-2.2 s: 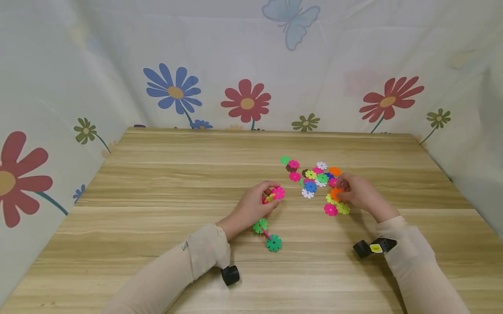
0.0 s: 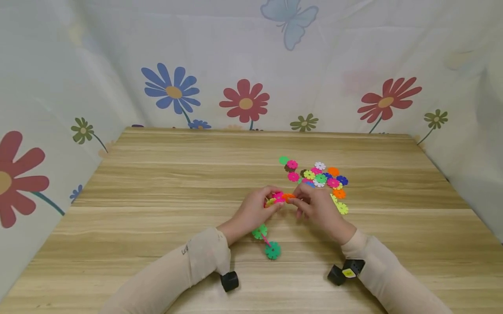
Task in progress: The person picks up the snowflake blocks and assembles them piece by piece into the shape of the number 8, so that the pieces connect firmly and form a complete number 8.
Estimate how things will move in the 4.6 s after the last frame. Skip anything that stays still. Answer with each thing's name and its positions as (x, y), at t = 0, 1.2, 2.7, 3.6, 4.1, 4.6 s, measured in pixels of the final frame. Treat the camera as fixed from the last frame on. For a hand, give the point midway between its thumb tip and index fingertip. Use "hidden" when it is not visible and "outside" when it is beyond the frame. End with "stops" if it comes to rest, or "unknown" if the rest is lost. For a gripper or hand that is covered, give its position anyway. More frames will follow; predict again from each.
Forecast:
orange snowflake block: (288, 197) (285, 198) (279, 193) (280, 195) (281, 197) (281, 200)
yellow snowflake block: (334, 199) (334, 199) (331, 199) (319, 187) (297, 191) (289, 198)
right hand: (285, 201) (282, 197) (321, 198) (313, 186) (292, 189) (284, 195)

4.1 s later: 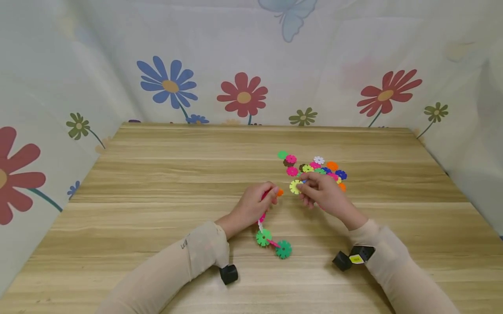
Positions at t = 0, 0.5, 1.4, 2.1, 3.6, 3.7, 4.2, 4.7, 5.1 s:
multicolored snowflake block chain: (262, 222) (261, 224) (261, 232) (260, 231) (256, 222) stops
orange snowflake block: (280, 193) (280, 196) (277, 200) hidden (262, 194) stops
yellow snowflake block: (296, 187) (287, 193) (284, 197) (282, 197) (272, 188) stops
light blue snowflake block: (307, 181) (307, 181) (307, 181) (307, 181) (307, 181) (305, 181) (306, 182) (285, 182) (279, 187)
right hand: (291, 184) (283, 191) (279, 194) (277, 194) (299, 177) (300, 179) (301, 180) (283, 183) (278, 188)

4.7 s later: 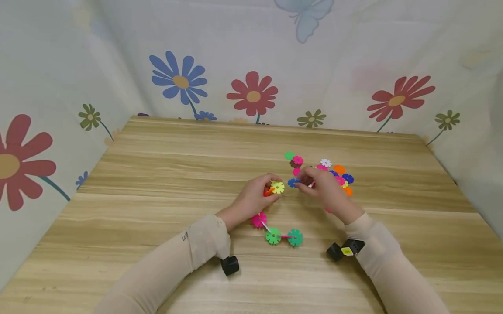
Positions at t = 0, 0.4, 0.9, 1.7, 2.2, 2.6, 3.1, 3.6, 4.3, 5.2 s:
multicolored snowflake block chain: (259, 220) (259, 220) (260, 221) (274, 226) (274, 230) (271, 230) (270, 229) (268, 228) (267, 228) (262, 227)
yellow snowflake block: (277, 188) (277, 187) (276, 188) (276, 188) (271, 190) (268, 189) stops
light blue snowflake block: (293, 183) (287, 187) (285, 188) (286, 186) (283, 186) (281, 185) (278, 185) (280, 185) stops
pink snowflake block: (340, 181) (340, 181) (340, 181) (340, 181) (340, 181) (340, 181) (339, 179) (339, 178) (340, 173) (290, 186)
right hand: (291, 183) (286, 189) (283, 191) (283, 186) (279, 189) (285, 183) (315, 172) (330, 177) (332, 173) (287, 184)

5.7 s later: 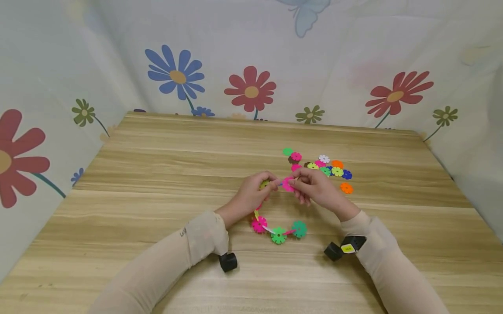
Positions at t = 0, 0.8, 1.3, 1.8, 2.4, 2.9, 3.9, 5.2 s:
light blue snowflake block: (280, 183) (272, 186) (268, 187) (265, 186) stops
pink snowflake block: (288, 184) (284, 184) (277, 185) (273, 185) (273, 185) (273, 186) (273, 186) (273, 182)
white snowflake block: (309, 186) (309, 186) (309, 186) (309, 186) (307, 187) (306, 188) (307, 188) (284, 182)
right hand: (283, 184) (280, 180) (299, 171) (306, 179) (302, 186) (302, 188) (304, 190) (282, 185)

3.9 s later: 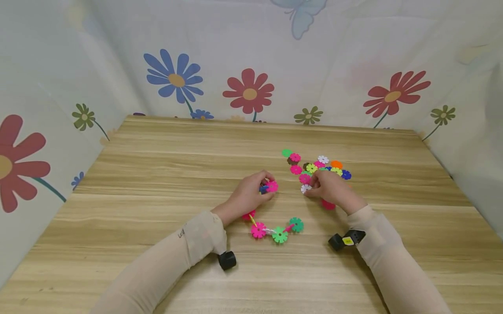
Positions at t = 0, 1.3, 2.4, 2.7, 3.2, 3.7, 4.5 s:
pink snowflake block: (272, 187) (272, 183) (268, 184) (262, 184) (258, 183) (259, 182) hidden
white snowflake block: (306, 188) (283, 183) (278, 184) (276, 187) (272, 185) stops
right hand: (303, 191) (281, 185) (276, 187) (273, 188) (298, 172) (307, 166) (302, 166)

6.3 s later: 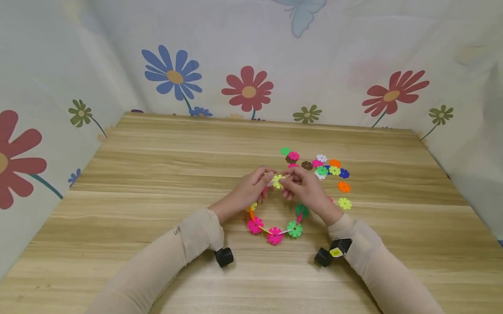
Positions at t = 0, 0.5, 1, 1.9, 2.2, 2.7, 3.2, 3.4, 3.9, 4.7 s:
multicolored snowflake block chain: (263, 229) (264, 227) (263, 229) (272, 228) (271, 232) stops
orange snowflake block: (251, 214) (259, 218) (257, 220) (265, 220) (264, 224) (264, 227) stops
yellow snowflake block: (252, 207) (255, 209) (254, 211) (259, 211) (258, 216) (256, 219) stops
light blue snowflake block: hidden hidden hidden (261, 200) (259, 203) (256, 207) stops
pink snowflake block: hidden (263, 188) (263, 189) (266, 193) (264, 195) (262, 199) stops
pink snowflake block: (302, 179) (302, 179) (302, 179) (302, 179) (302, 179) (302, 179) (301, 180) (301, 181) (288, 179) (281, 185)
left hand: (270, 173) (274, 182) (272, 182) (270, 179) (274, 183) stops
right hand: (275, 178) (278, 177) (277, 177) (278, 175) (276, 179) (297, 170) (294, 179) (295, 178) (285, 178) (277, 186)

